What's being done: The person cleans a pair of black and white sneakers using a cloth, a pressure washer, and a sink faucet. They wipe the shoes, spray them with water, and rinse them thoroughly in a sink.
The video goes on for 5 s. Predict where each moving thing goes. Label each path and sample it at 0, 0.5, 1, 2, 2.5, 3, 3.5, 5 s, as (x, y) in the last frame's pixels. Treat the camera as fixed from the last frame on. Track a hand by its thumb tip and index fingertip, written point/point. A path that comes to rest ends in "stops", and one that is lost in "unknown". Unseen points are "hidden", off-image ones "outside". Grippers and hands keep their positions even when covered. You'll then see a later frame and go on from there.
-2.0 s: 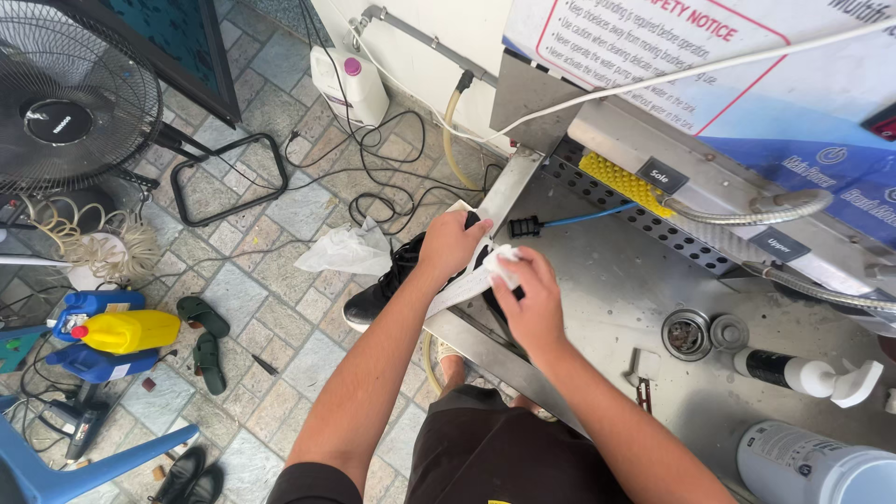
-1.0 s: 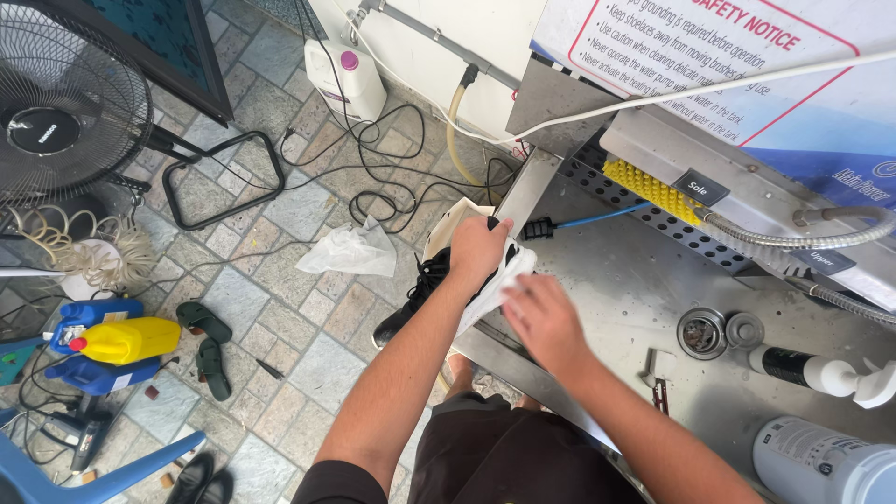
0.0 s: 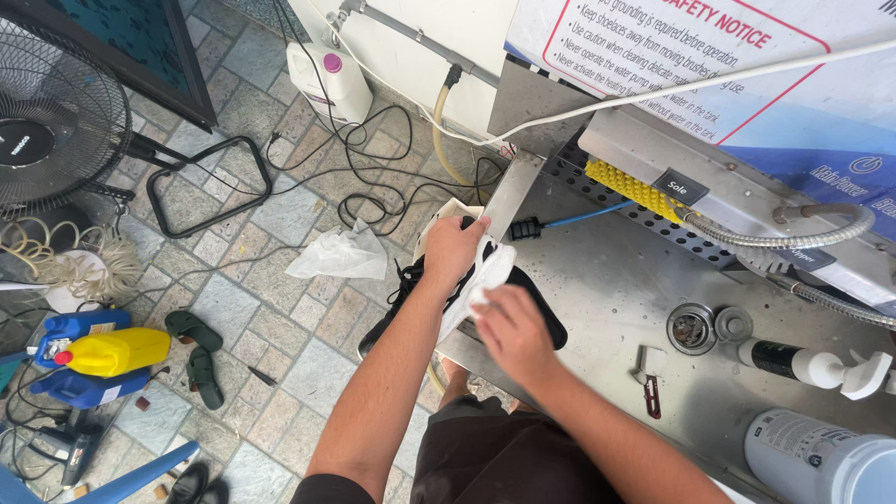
black and white sneaker: (442, 290) (442, 295) (444, 293) (438, 289) (440, 290) (468, 272) (468, 265) (508, 260)
small white cleaning sponge: (477, 297) (505, 268) (509, 256) (478, 287) (498, 261) (516, 233) (531, 215) (518, 312)
left hand: (487, 221)/(475, 242) (492, 225)/(470, 245) (491, 224)/(475, 241) (489, 219)/(474, 236) (489, 223)/(474, 238) (489, 209)/(476, 229) (475, 276)/(452, 242) (505, 322)/(499, 308)
right hand: (472, 317)/(472, 307) (502, 292)/(500, 278) (506, 275)/(506, 259) (475, 311)/(475, 294) (500, 277)/(499, 268) (520, 247)/(521, 229) (526, 238)/(530, 215) (517, 327)/(524, 310)

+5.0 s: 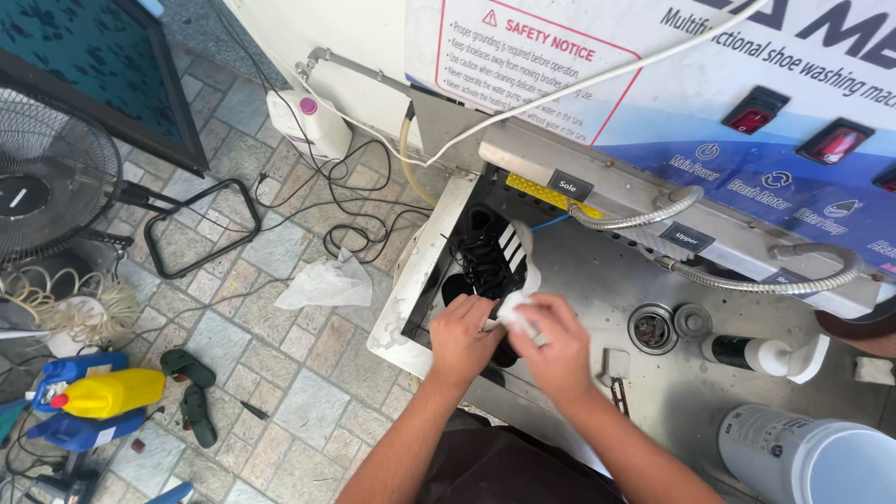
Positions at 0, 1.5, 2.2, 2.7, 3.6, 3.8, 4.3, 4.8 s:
black and white sneaker: (498, 260) (499, 255) (486, 282) (510, 346) outside outside outside outside
pair of black and green insoles: (465, 300) (465, 300) (465, 300) (465, 300) (449, 300) (509, 270) outside outside
small white cleaning sponge: (514, 311) (529, 263) (612, 328) (641, 336) (641, 336) (641, 336) hidden hidden
left hand: (501, 322)/(494, 308) (508, 310)/(485, 296) (469, 304)/(453, 296) (455, 276)/(465, 274) (471, 308)/(444, 315) (526, 276)/(504, 263) outside outside
right hand: (514, 326)/(519, 308) (530, 268)/(525, 263) (599, 328)/(614, 317) (558, 362)/(545, 361) outside outside outside outside

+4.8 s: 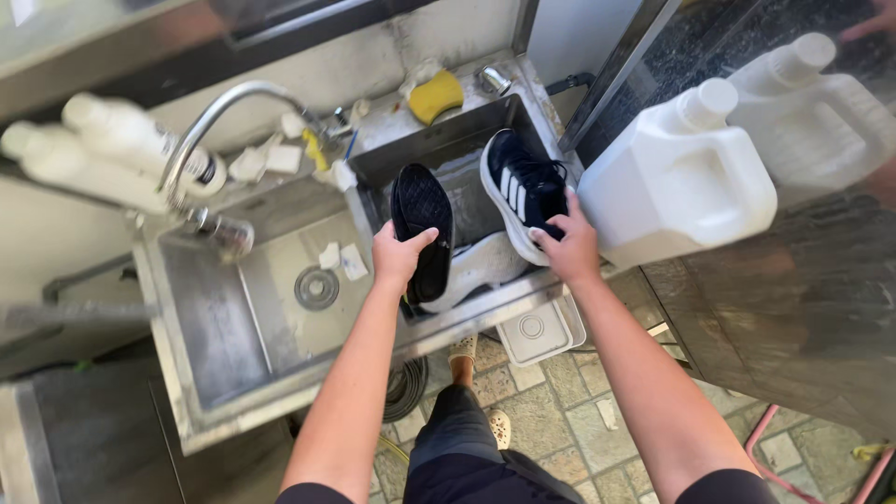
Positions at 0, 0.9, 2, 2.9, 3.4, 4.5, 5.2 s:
black and white sneaker: (521, 193) (494, 172) (429, 135) (569, 103) (654, 96) outside outside
black and white sneaker: (476, 269) (476, 269) (476, 269) (451, 178) (463, 140) (656, 293) outside
pair of black and green insoles: (421, 228) (407, 248) (393, 255) (426, 131) hidden hidden hidden
left hand: (433, 231)/(417, 220) (478, 253)/(448, 242) (438, 241)/(430, 242) (472, 189)/(456, 177) (467, 142)/(448, 123) (682, 276)/(678, 273) outside
right hand: (534, 231)/(547, 225) (503, 206)/(501, 208) (460, 189)/(460, 189) (566, 136)/(547, 136) (659, 149)/(623, 131) (891, 451)/outside outside

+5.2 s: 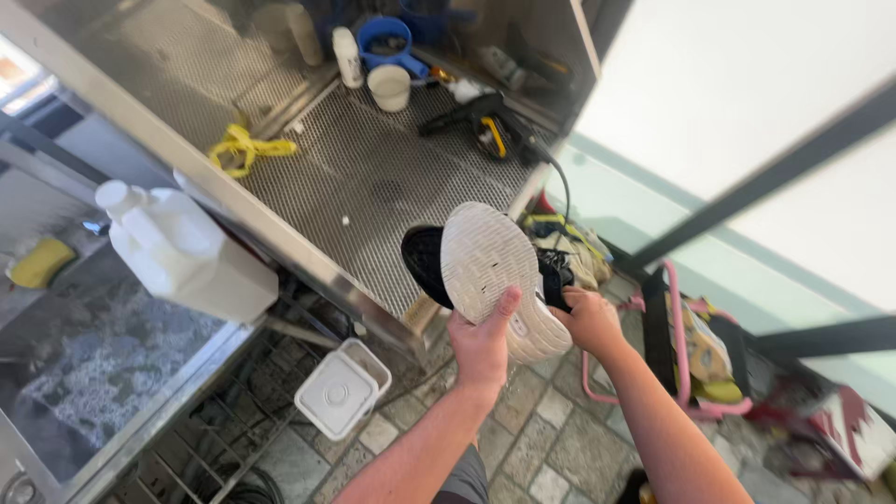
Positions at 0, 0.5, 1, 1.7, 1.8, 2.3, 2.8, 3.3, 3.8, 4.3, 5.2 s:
black and white sneaker: (539, 273) (450, 148) (454, 100) (454, 100) (454, 100) (463, 102) (436, 131) (432, 144) (423, 151) (420, 138) (424, 130)
black and white sneaker: (497, 280) (392, 164) (368, 198) (384, 197) (389, 195) (371, 204) stops
pair of black and green insoles: hidden (364, 217) (335, 216) (381, 214) (376, 214) (319, 211) stops
black pressure washer gun: (483, 122) (483, 122) (483, 122) (525, 11) outside (595, 5) (626, 12) (618, 33) (610, 75) (592, 101) (588, 85)
left hand: (510, 289)/(495, 273) (415, 170)/(386, 169) (370, 177)/(364, 180) (407, 175)/(401, 181) (397, 170)/(389, 173) (437, 146)/(436, 162) (433, 178)/(419, 181) (436, 184)/(428, 192) (421, 184)/(417, 196) (419, 173)/(422, 179) (409, 178)/(420, 179)
right hand: (544, 309)/(559, 305) (459, 222)/(470, 204) (516, 106)/(520, 77) (558, 118)/(553, 118) (571, 102)/(559, 112) (597, 92)/(588, 120) (624, 98)/(614, 124) (619, 118)/(611, 137) (616, 151)/(618, 171) (604, 170)/(623, 188) (590, 157)/(609, 175)

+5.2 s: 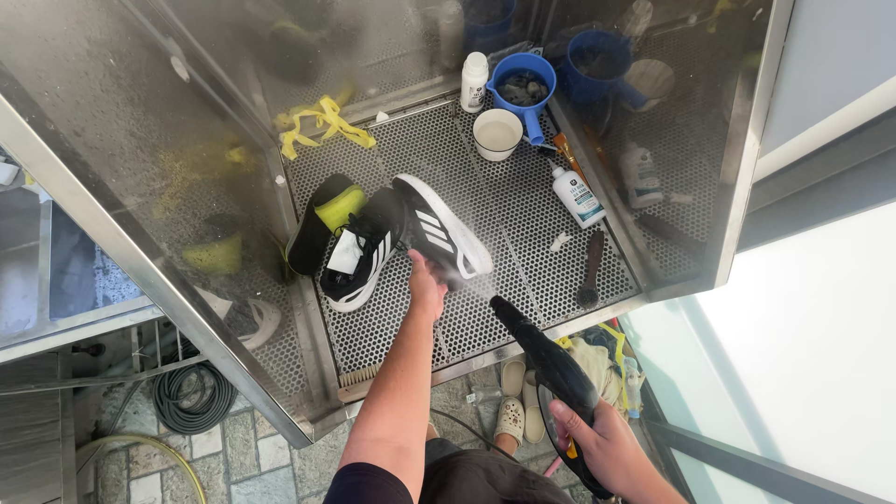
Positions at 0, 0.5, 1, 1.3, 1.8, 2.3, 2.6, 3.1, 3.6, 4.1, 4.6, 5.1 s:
black and white sneaker: (440, 230) (437, 234) (431, 271) (428, 270) (430, 278) (431, 277) (430, 276) (431, 274) (452, 266) (448, 290) (435, 293) (438, 293)
black pressure washer gun: (557, 371) (534, 335) (579, 351) (585, 360) (570, 330) (563, 313) (557, 315) (563, 304) (540, 331) (523, 315) (509, 301) (510, 303)
left hand: (412, 254)/(433, 253) (404, 258)/(433, 253) (433, 310)/(429, 296) (445, 311)/(440, 295) (445, 317)/(442, 303) (445, 318)/(443, 301) (444, 316)/(444, 302) (460, 302)/(449, 288) (450, 259)/(447, 246) (460, 322)/(462, 254) (462, 317)/(455, 272) (460, 319)/(454, 276)
right hand: (555, 403)/(566, 434) (530, 362)/(543, 395) (580, 378)/(576, 388) (592, 387)/(588, 404) (574, 353)/(575, 368) (561, 333)/(567, 351) (550, 332)/(562, 351) (555, 334)/(558, 356) (537, 358)/(552, 380) (526, 337)/(529, 344) (511, 322)/(523, 327) (511, 325)/(520, 331)

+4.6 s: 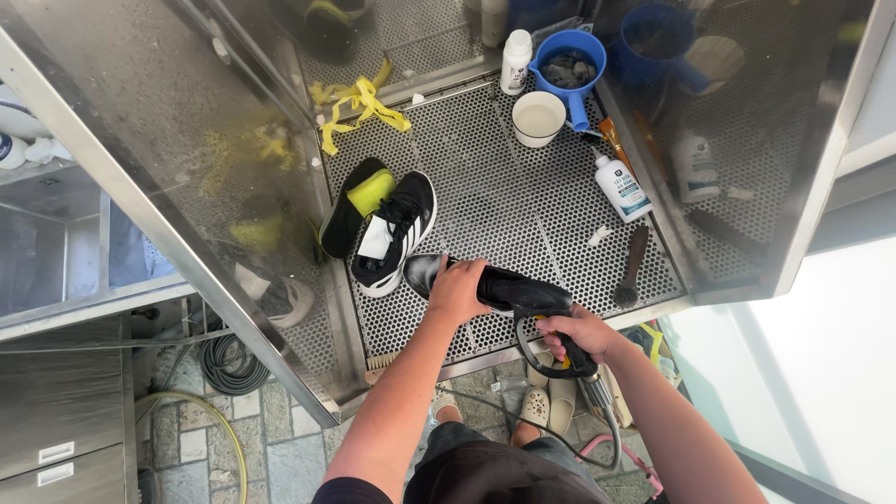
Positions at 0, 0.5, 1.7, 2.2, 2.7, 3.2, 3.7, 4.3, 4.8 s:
black and white sneaker: (462, 284) (464, 285) (446, 260) (443, 266) (456, 267) stops
black pressure washer gun: (539, 301) (540, 303) (543, 265) (524, 262) (534, 242) stops
left hand: (488, 312)/(484, 265) (486, 315)/(482, 269) (463, 278)/(446, 244) (465, 287)/(445, 249) (473, 284)/(453, 248) (480, 283)/(458, 250) stops
right hand: (539, 324)/(551, 330) (539, 326)/(548, 333) (543, 291)/(558, 299) (524, 284)/(541, 294) (539, 265)/(558, 267) stops

